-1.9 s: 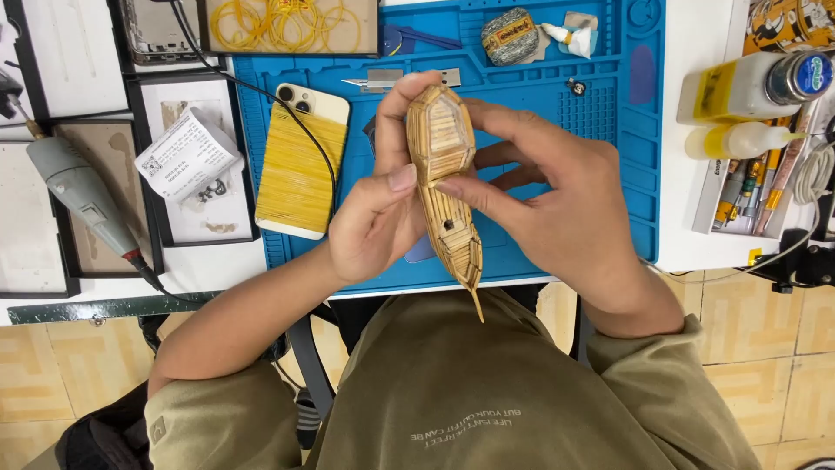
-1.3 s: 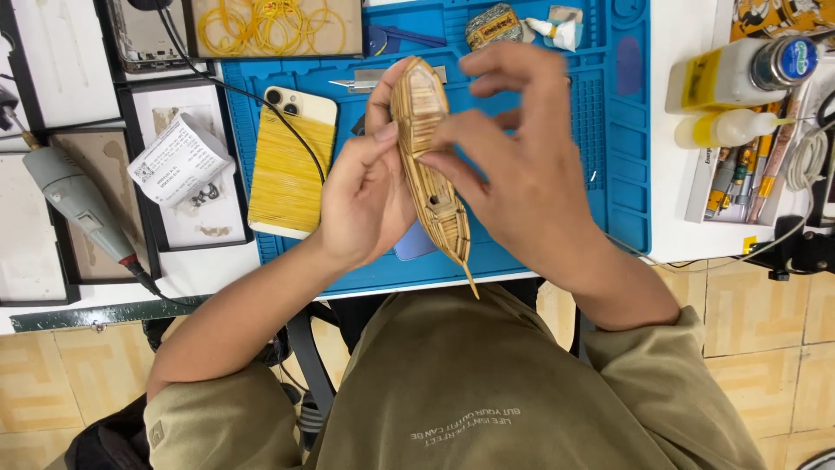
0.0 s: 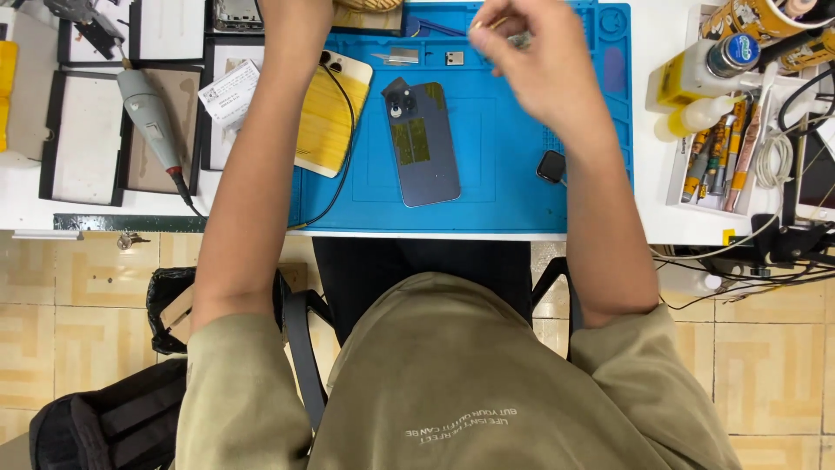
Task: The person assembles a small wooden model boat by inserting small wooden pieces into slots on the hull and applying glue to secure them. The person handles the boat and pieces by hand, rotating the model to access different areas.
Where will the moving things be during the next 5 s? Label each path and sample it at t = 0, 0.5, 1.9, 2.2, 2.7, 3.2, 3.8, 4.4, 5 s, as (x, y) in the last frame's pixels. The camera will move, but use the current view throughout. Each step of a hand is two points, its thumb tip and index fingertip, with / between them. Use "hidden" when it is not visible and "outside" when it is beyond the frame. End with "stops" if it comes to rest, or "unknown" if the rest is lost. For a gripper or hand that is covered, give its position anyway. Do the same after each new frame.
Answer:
small wooden stick piece: (497, 22) (419, 115) (377, 101) (389, 123) (402, 119) (404, 118) (402, 115) (402, 117) (407, 120)
single-edge razor blade: (403, 55) (403, 55) hidden hidden (425, 123) (418, 129) stops
left hand: (378, 11)/outside (424, 124)/(418, 108) (385, 107)/(382, 94) (398, 127)/(389, 116) (409, 131)/(394, 86) (405, 121)/(382, 104) (400, 116)/(376, 107) (400, 119)/(378, 106) (407, 127)/(389, 108)
right hand: (473, 31)/(475, 25) (416, 118)/(422, 78) (422, 45)/(406, 52) unknown

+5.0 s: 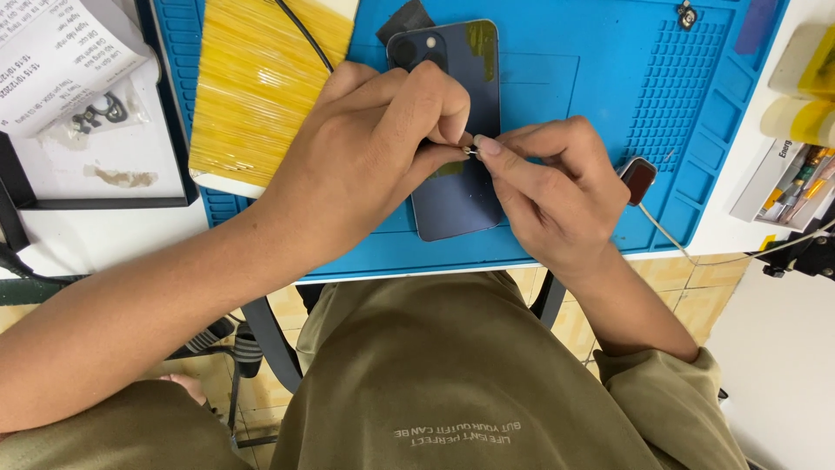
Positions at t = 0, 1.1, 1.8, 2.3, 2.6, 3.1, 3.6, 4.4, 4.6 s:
small wooden stick piece: (468, 150) (466, 153) (475, 157) (488, 156) stops
left hand: (457, 144)/(442, 136) (458, 129)/(430, 145) (472, 156)/(459, 132) (477, 153)/(478, 146) (480, 159)/(483, 153) (476, 154)/(474, 159) (474, 152)/(472, 159) stops

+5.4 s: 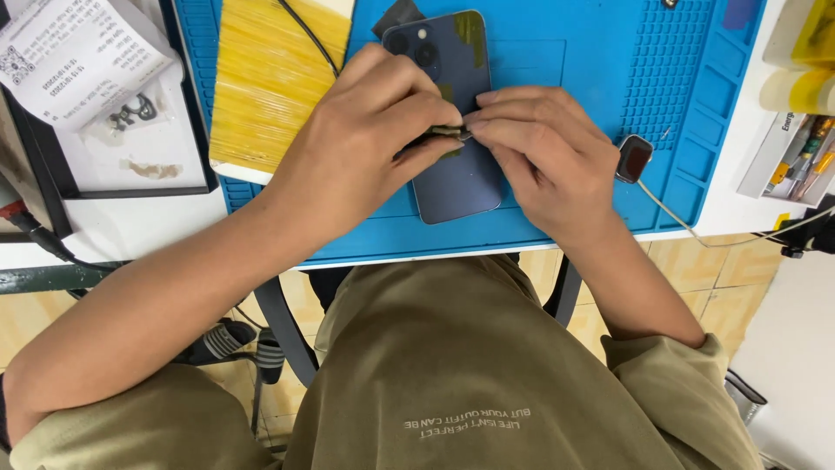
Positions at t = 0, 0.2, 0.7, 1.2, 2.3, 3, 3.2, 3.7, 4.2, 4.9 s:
small wooden stick piece: (463, 134) (455, 135) (456, 130) (460, 124) (452, 132) (468, 123) (468, 123) (468, 123) (468, 123) (568, 37)
wooden stick offcut: hidden hidden hidden hidden hidden (458, 106) (476, 100) (486, 156) (459, 105) outside
single-edge razor blade: (467, 129) (470, 132) (480, 133) (470, 125) hidden (517, 84) (534, 65) (529, 65) (545, 57) (545, 57)
left hand: (459, 144)/(452, 122) (452, 138)/(438, 125) (437, 118)/(423, 129) (454, 131)/(449, 115) (458, 131)/(450, 122) (456, 108)/(469, 92) (471, 100)/(477, 75) (467, 142)/(483, 132) (438, 89)/(440, 82) outside
right hand: (479, 133)/(474, 126) (474, 125)/(474, 125) (475, 117)/(476, 121) (481, 124)/(474, 122) (468, 134)/(466, 131) (547, 98)/(544, 84) (565, 85)/(569, 67) (554, 89)/(557, 68) (537, 109)/(555, 90) (579, 22)/(597, 9)

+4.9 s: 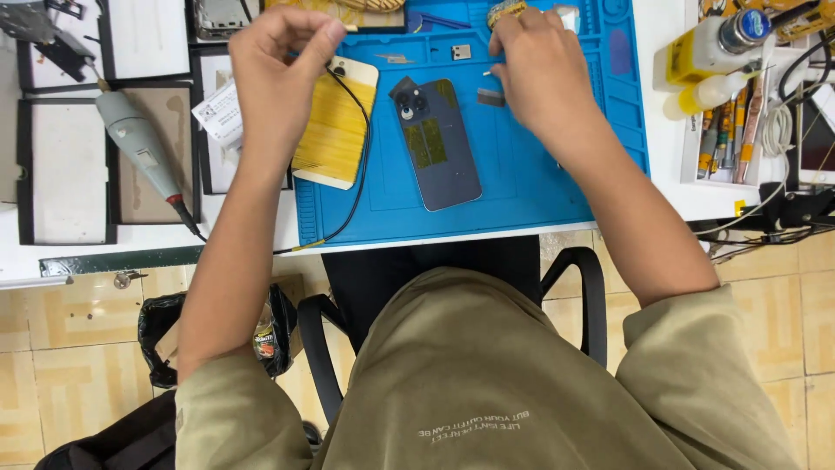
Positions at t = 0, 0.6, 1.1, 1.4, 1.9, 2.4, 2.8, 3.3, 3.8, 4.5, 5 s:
wooden model boat: (372, 4) (372, 4) outside outside (432, 73) (435, 69) (436, 66) (439, 62) (442, 66) (417, 49) (427, 58)
small wooden stick piece: (488, 73) (435, 59) (469, 23) (468, 18) (446, 52) (427, 83) (430, 80) hidden hidden (419, 58) hidden
left hand: (342, 28)/(343, 28) outside outside outside (413, 29)/(427, 12) (416, 38)/(419, 11) (419, 39)/(419, 8) (424, 38)/(421, 4) (433, 51)/outside (428, 60)/outside (436, 60)/outside
right hand: (489, 62)/(495, 53) (449, 64)/(433, 31) (480, 27)/(471, 19) (483, 22)/(479, 8) (446, 69)/(440, 59) (435, 73)/(435, 63) (439, 70)/(441, 63) (433, 70)/(450, 52) (437, 73)/(438, 23) (440, 66)/(432, 2) (439, 69)/(432, 17)

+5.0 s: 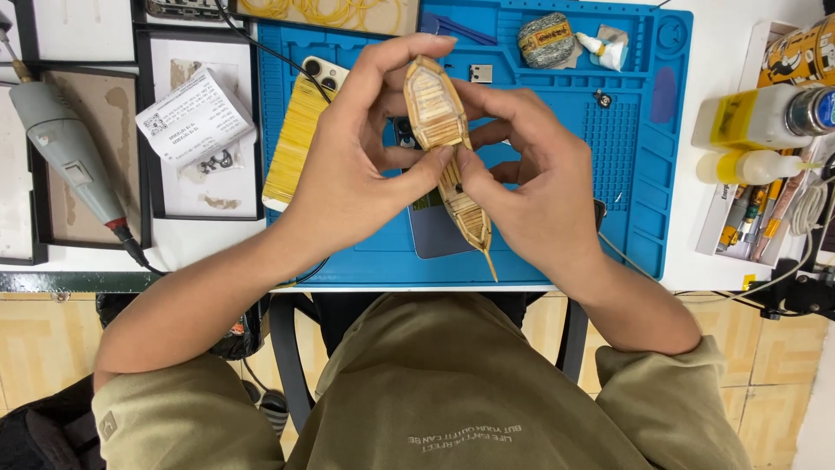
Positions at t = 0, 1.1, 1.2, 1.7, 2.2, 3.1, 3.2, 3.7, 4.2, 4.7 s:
small wooden stick piece: hidden hidden hidden (442, 135) (447, 135) (445, 153) stops
left hand: (458, 148)/(447, 50) (451, 141)/(430, 36) (452, 144)/(428, 37) (446, 141)/(434, 19) (449, 142)/(428, 13) (427, 127)/(435, 22) (430, 129)/(437, 23) (437, 143)/(438, 24) (443, 140)/(445, 22) (434, 121)/(444, 19)
right hand: (458, 149)/(459, 85) (455, 143)/(461, 88) (455, 141)/(460, 90) (488, 124)/(463, 85) (474, 141)/(468, 82) (464, 141)/(470, 85) stops

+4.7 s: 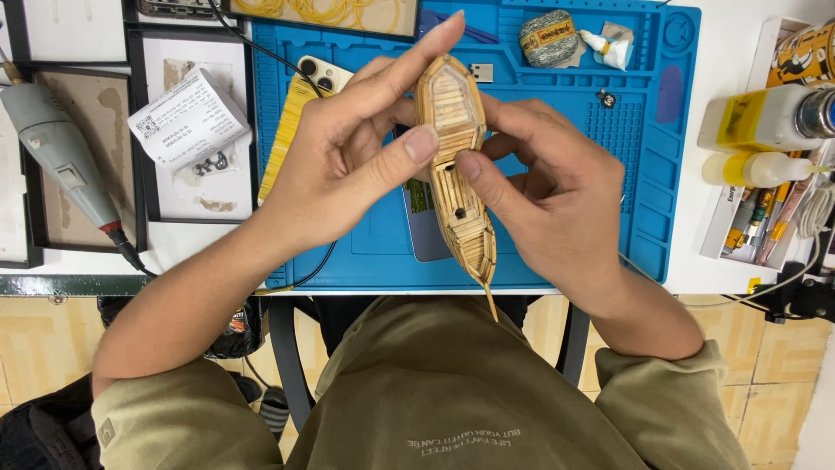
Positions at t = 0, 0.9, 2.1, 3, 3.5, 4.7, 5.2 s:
wooden model boat: (457, 167) (456, 165) (451, 152) (434, 150) (432, 156) (431, 171) (427, 171)
small wooden stick piece: (445, 164) (445, 165) (452, 143) (446, 147) hidden hidden (434, 167)
left hand: (430, 132)/(441, 25) (425, 131)/(442, 26) (454, 141)/(452, 22) (439, 145)/(434, 147) (432, 152)/(415, 155) (420, 159)/(404, 162) (431, 164)/(413, 171)
right hand: (464, 155)/(470, 94) (462, 162)/(473, 95) (467, 142)/(467, 76) (459, 134)/(467, 58) (454, 130)/(457, 67) (442, 138)/(437, 85) (446, 136)/(433, 80)

